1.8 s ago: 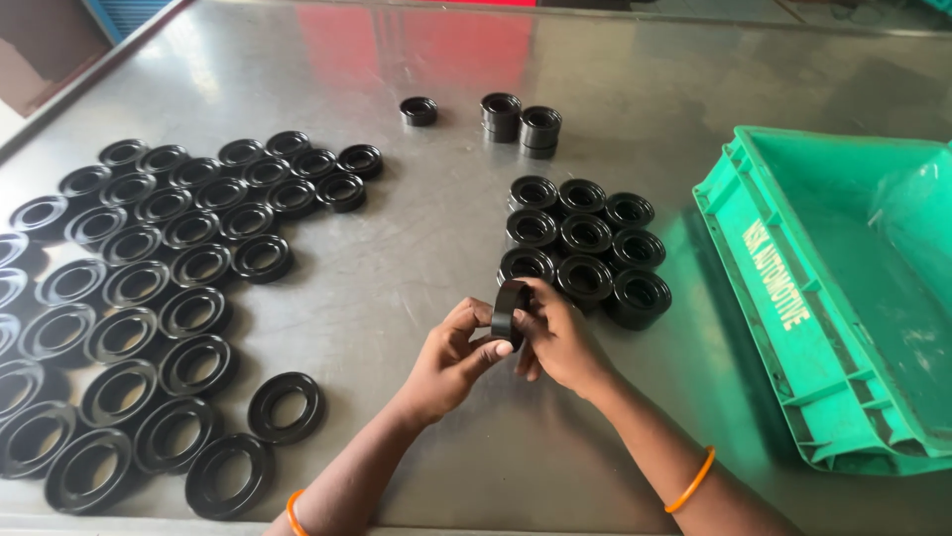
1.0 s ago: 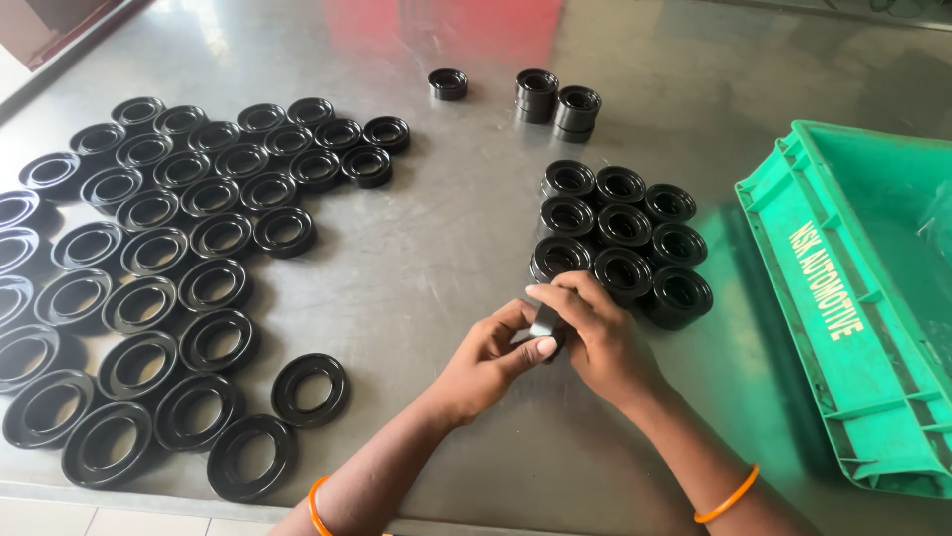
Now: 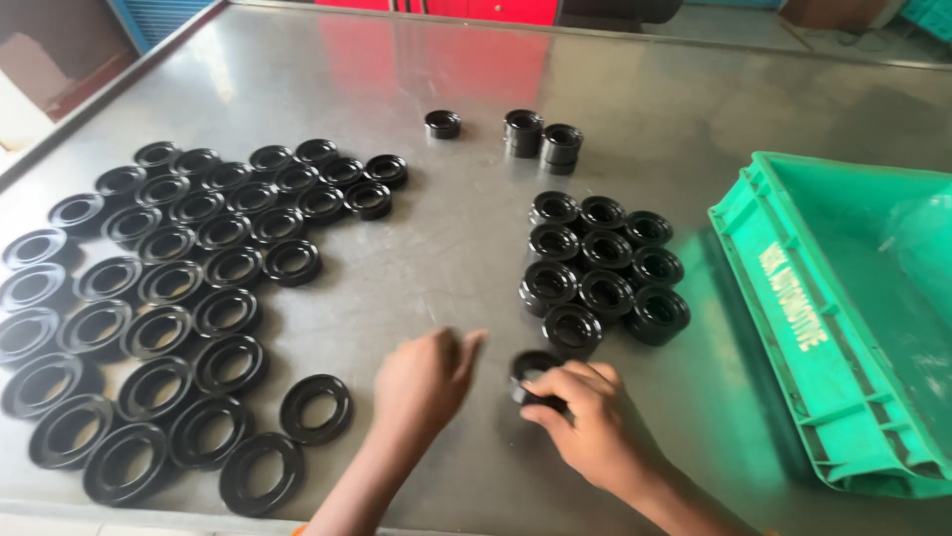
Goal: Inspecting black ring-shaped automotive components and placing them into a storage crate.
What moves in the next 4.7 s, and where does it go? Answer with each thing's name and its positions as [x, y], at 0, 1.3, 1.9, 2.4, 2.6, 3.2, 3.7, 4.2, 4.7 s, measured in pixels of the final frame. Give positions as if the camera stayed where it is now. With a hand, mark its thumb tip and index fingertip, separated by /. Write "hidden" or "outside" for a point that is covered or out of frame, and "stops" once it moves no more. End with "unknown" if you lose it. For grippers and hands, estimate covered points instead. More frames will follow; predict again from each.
black ring seal: [535, 375] [566, 321] stops
black ring seal: [317, 408] [614, 369] [615, 313] [578, 316] [555, 308] [552, 330] [632, 358] [633, 334] [656, 369]
black ring seal: [385, 170] [385, 170] [385, 170] [385, 170] [385, 170] [385, 170] [385, 170] [385, 170] [375, 144]
black ring seal: [315, 152] [315, 152] [315, 152] [315, 152] [315, 152] [315, 152] [315, 152] [315, 152] [308, 125]
black ring seal: [295, 177] [295, 177] [295, 177] [295, 177] [295, 177] [295, 177] [295, 177] [295, 177] [286, 156]
left hand: [468, 332]/[451, 356] [616, 397]/[612, 382] [613, 346]/[609, 337] [562, 314]/[583, 321] [516, 289]/[557, 295] [513, 291]/[559, 310] [458, 277]/[442, 263] [386, 173]/[351, 145] [391, 154]/[346, 129]
right hand: [529, 410]/[531, 389] [604, 370]/[599, 331] [598, 312]/[594, 280] [583, 315]/[578, 298] [572, 325]/[568, 306] [543, 378]/[535, 340] [608, 384]/[612, 354] [606, 368]/[617, 323] [638, 398]/[642, 371]

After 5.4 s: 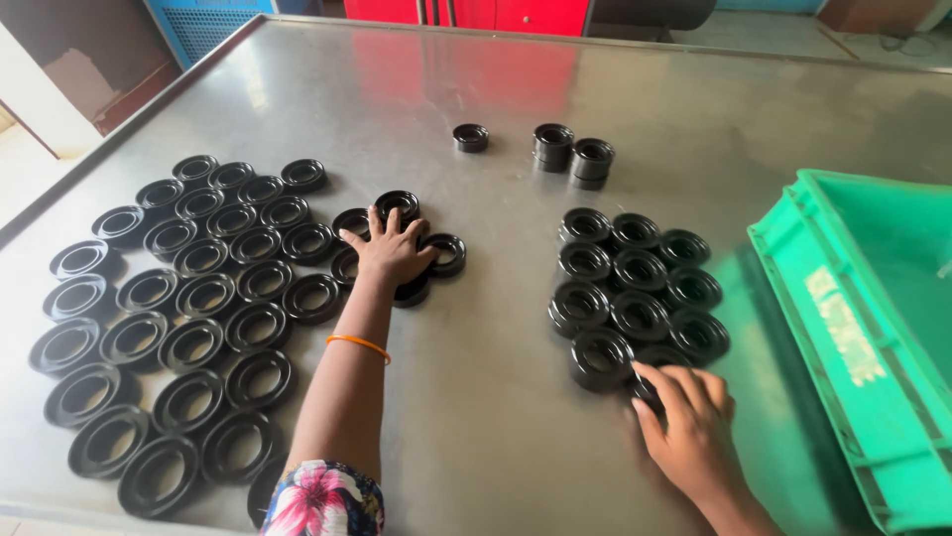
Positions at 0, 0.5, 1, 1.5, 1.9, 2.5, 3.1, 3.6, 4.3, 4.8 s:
black ring seal: [442, 253] [466, 296] [560, 291] [578, 311] [577, 313] [558, 308] [519, 319] [520, 335] [536, 353] hidden
black ring seal: [408, 286] [401, 322] [401, 322] [401, 322] [401, 322] [401, 322] [401, 322] [401, 313] [551, 301] [576, 315]
black ring seal: [396, 207] [412, 239] stops
left hand: [435, 252]/[421, 222] [481, 313]/[463, 289] [557, 306]/[556, 301] [579, 332]/[584, 323] [577, 338]/[581, 325] [550, 307]/[571, 321] [474, 288]/[539, 294] [445, 284]/[421, 295] [547, 322]/[547, 314] [577, 346]/[579, 341]
right hand: [638, 407]/[640, 367] [642, 405]/[637, 375] [637, 307]/[640, 277] [579, 301]/[573, 273] [583, 310]/[573, 284] [574, 306]/[561, 283] [521, 350]/[538, 319] [512, 358]/[506, 342] [583, 301]/[588, 278] [577, 321]/[566, 291]

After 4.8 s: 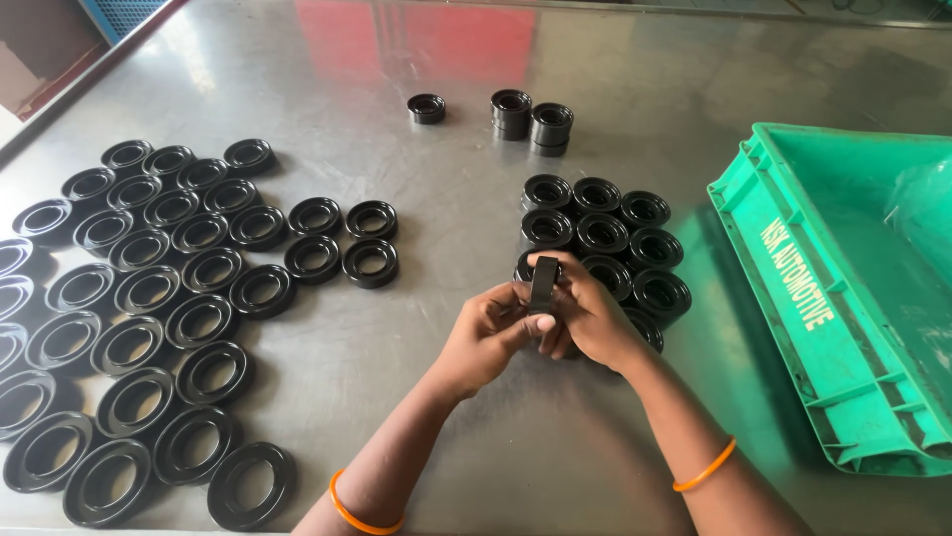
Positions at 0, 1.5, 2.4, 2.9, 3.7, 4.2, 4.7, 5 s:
black ring seal: hidden [486, 313] [491, 241] [494, 208] stops
black ring seal: [543, 286] [487, 299] [496, 201] [494, 193] stops
black ring seal: [369, 262] [358, 254] [386, 244] [474, 234] [511, 274] [458, 277] [461, 281] [457, 299]
left hand: [546, 318]/[548, 313] [412, 262]/[402, 245] [405, 258]/[394, 256] [481, 265]/[474, 259] [515, 303]/[518, 295] [420, 249]/[475, 258] [429, 254]/[456, 270] [388, 240]/[375, 211]
right hand: [545, 293]/[533, 262] [479, 330]/[479, 319] [491, 225]/[483, 199] [500, 248]/[501, 236] [520, 273]/[509, 250] [469, 297]/[466, 268] [451, 315]/[449, 277] [452, 320]/[459, 316]

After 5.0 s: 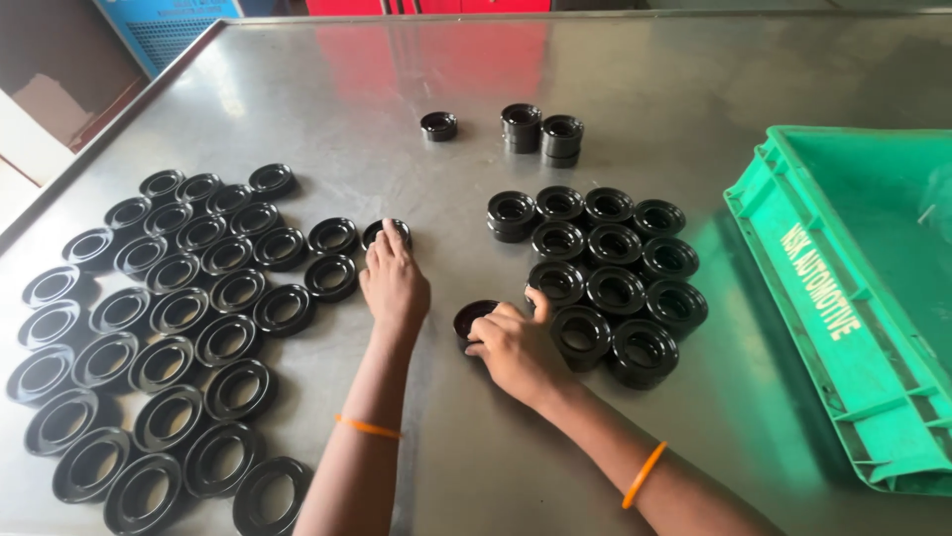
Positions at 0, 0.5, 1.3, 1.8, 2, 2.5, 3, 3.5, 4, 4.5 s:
black ring seal: [476, 323] [499, 287] [499, 287] [499, 287] [499, 287] [495, 289] [488, 291] [477, 285] stops
black ring seal: [387, 235] [488, 284] [517, 304] [460, 318] [460, 319] [479, 291] [483, 276] [475, 269] stops
black ring seal: [330, 275] [330, 275] [330, 275] [330, 275] [330, 275] [330, 275] [414, 274] [516, 306] [514, 327] [458, 308]
left hand: [405, 261]/[391, 232] [480, 304]/[482, 297] [517, 331]/[529, 325] [426, 285]/[483, 292] [418, 286]/[485, 292] [409, 291]/[394, 274] [421, 291]/[411, 285] [519, 335]/[520, 321] [512, 331]/[524, 326] [413, 281]/[481, 288]
right hand: [471, 344]/[478, 340] [520, 287]/[520, 270] [534, 302]/[513, 273] [485, 338]/[475, 308] [478, 341]/[480, 307] [482, 318]/[468, 306] [503, 292]/[499, 258] [522, 299]/[507, 270] [527, 311]/[501, 280] [477, 349]/[465, 323]

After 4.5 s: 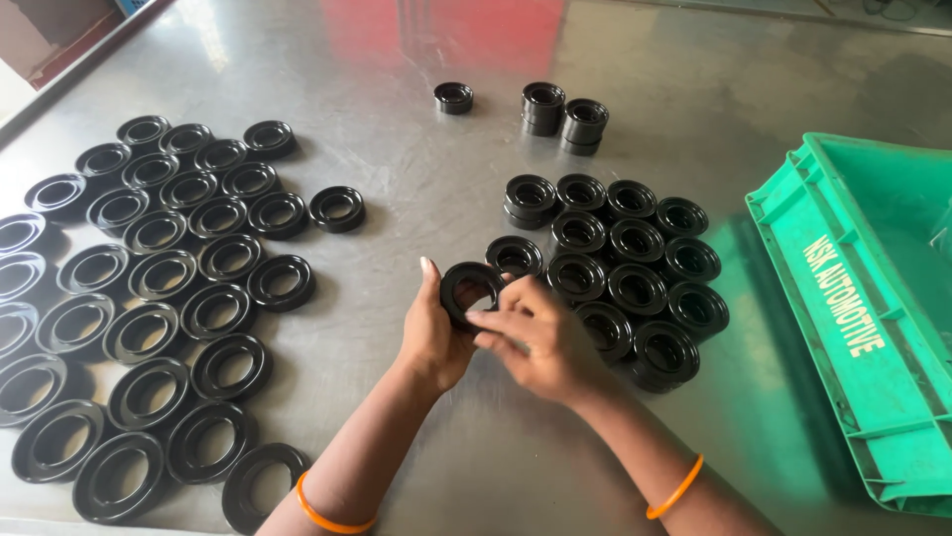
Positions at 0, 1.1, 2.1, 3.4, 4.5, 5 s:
black ring seal: [472, 292] [504, 290] stops
black ring seal: [280, 281] [301, 280] [531, 306] [518, 312] [504, 291] [515, 273]
left hand: [424, 262]/[492, 274] [321, 290]/[311, 285] [534, 333]/[543, 316] [513, 306]/[533, 316] [454, 270]/[461, 275] [359, 228]/[346, 214]
right hand: [490, 335]/[479, 308] [489, 317]/[484, 294] [537, 302]/[518, 261] [528, 300]/[514, 275] [494, 323]/[483, 309] [508, 300]/[498, 287]

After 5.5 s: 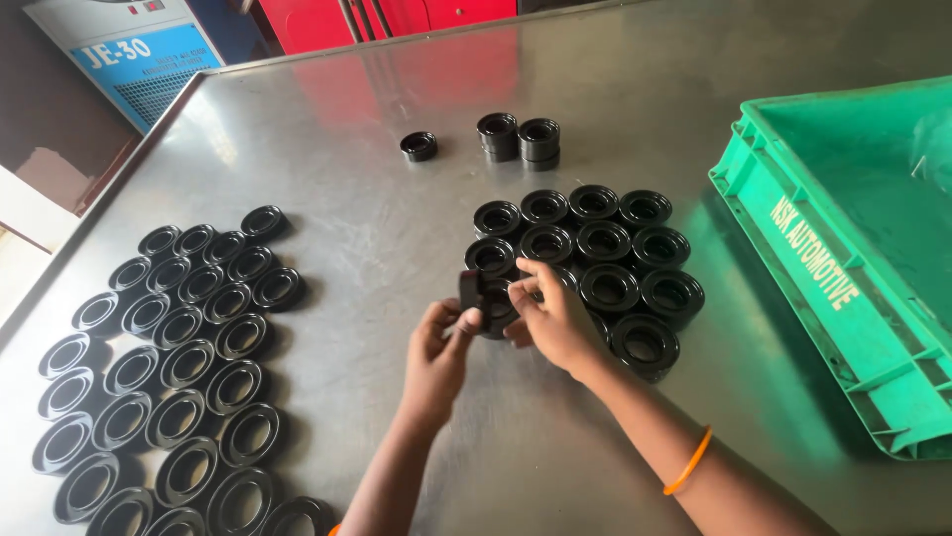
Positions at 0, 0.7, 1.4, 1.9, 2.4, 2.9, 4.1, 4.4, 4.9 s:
black ring seal: [472, 296] [493, 324] [487, 314] [462, 351] [499, 370] [496, 363] [519, 382] stops
black ring seal: [241, 337] [241, 337] [241, 337] [241, 337] [241, 337] [241, 337] [506, 328] [507, 338] [497, 330]
left hand: [472, 313]/[475, 310] [514, 349]/[514, 340] [456, 316]/[494, 311] [414, 324]/[478, 319] [423, 308]/[425, 329] [278, 365]/[224, 344] [513, 357]/[517, 345] [516, 358]/[520, 351] [490, 339]/[511, 331]
right hand: [513, 292]/[515, 263] [505, 316]/[489, 283] [503, 315]/[496, 304] [469, 371]/[468, 329] [478, 390]/[480, 386] [494, 385]/[498, 374] [520, 314]/[503, 291] stops

